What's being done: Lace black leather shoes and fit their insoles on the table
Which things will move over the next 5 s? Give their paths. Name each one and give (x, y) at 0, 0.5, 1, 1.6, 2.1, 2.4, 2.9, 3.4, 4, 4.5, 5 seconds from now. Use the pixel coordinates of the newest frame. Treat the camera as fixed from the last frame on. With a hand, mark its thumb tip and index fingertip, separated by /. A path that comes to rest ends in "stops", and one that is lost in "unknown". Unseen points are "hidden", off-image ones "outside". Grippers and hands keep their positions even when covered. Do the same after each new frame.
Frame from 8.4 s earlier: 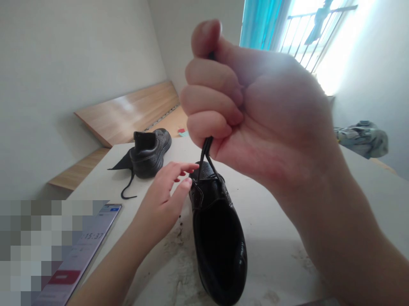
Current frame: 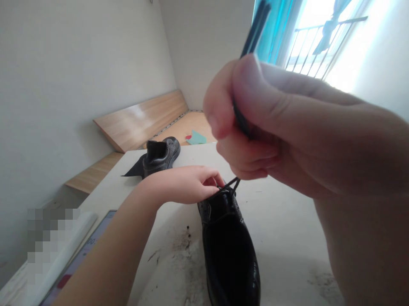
black leather shoe: (227, 235) (228, 238) (229, 240) (230, 241) (235, 244) (238, 245) (235, 241) stops
black shoelace: (235, 181) hidden (249, 172) (258, 202) (274, 185) (276, 187) (269, 161) (245, 137) (240, 180) (236, 185) (210, 207)

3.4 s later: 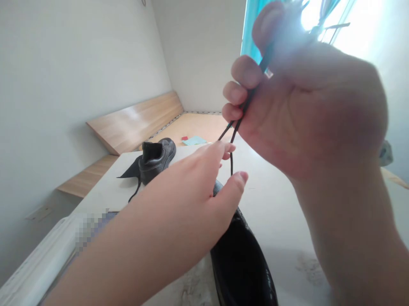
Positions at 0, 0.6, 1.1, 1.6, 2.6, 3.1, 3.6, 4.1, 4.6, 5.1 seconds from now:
black leather shoe: (238, 245) (238, 245) (238, 245) (238, 245) (238, 245) (233, 216) (234, 216) (227, 220) (228, 235) (227, 244)
black shoelace: (233, 136) (230, 174) (226, 179) (205, 204) (217, 199) (218, 198) (221, 197) (213, 203) (218, 200) (218, 199)
left hand: (241, 168)/(237, 156) (232, 142)/(242, 140) (178, 136)/(194, 112) unknown

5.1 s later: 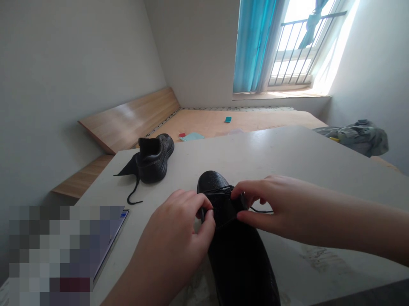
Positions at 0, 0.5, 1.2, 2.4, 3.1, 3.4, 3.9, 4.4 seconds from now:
black leather shoe: (233, 236) (234, 232) (240, 232) (240, 236) (234, 234) stops
black shoelace: (220, 192) (227, 192) (235, 191) (232, 188) (208, 194) (214, 191) (214, 194) (231, 190)
left hand: (208, 211)/(209, 218) (212, 208)/(213, 215) (220, 213)/(231, 215) (233, 210)/(239, 215) (190, 191)/(197, 191) (205, 198)/(211, 198) (212, 198)/(214, 203) (204, 189)/(203, 186)
right hand: (244, 211)/(238, 206) (266, 212)/(271, 218) (249, 205)/(258, 217) (243, 201)/(241, 204) (214, 189)/(204, 198) (214, 192)/(209, 205) (207, 202)/(217, 216) (230, 171)/(230, 192)

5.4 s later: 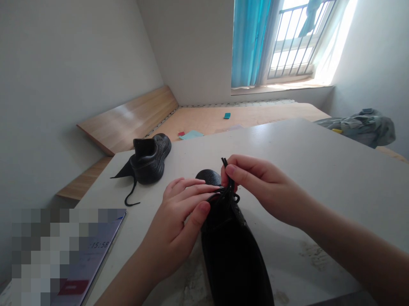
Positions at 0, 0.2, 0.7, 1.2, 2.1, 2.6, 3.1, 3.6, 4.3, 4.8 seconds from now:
black leather shoe: (230, 236) (228, 236) (242, 251) (236, 241) (210, 245) (207, 236) stops
black shoelace: (229, 187) (231, 185) (168, 155) (219, 176) (216, 189) (199, 184) (188, 201) (205, 196) (200, 190) (201, 196)
left hand: (206, 201)/(222, 197) (199, 198)/(214, 198) (229, 272)/(245, 264) (223, 270)/(235, 269) (201, 210)/(216, 190) (157, 183)/(167, 213) (141, 176)/(153, 189) (184, 209)/(186, 212) (174, 195)/(172, 219) (189, 184)/(198, 205)
right hand: (223, 166)/(226, 187) (228, 161)/(229, 184) (158, 155)/(170, 190) (198, 72)/(193, 94) (170, 78)/(178, 114) (211, 96)/(211, 103) (202, 181)/(206, 189) (232, 207)/(243, 212) (228, 158)/(227, 168) (190, 203)/(194, 198)

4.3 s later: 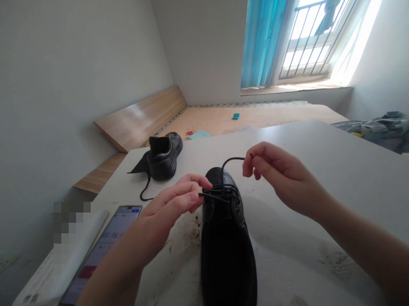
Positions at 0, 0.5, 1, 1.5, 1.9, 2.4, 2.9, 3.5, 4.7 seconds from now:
black leather shoe: (226, 231) (226, 231) (226, 231) (230, 233) (228, 230) (228, 230) (228, 230) (228, 231) (234, 234)
black shoelace: (222, 189) (228, 194) (220, 187) (245, 192) (220, 190) (229, 184) (223, 192) (224, 192) (225, 196)
left hand: (197, 192)/(195, 215) (213, 182)/(221, 203) (217, 188)/(236, 201) (248, 225)/(258, 230) (216, 194)/(237, 200) (198, 182)/(208, 204) (188, 183)/(182, 199) (209, 187)/(196, 207) (210, 192)/(198, 212)
right hand: (251, 158)/(248, 168) (225, 199)/(220, 196) (222, 200)/(227, 208) (230, 198)/(235, 202) (230, 190)/(232, 197) (266, 154)/(268, 148) (245, 182)/(235, 185) (239, 202)/(261, 208) (250, 192)/(264, 203)

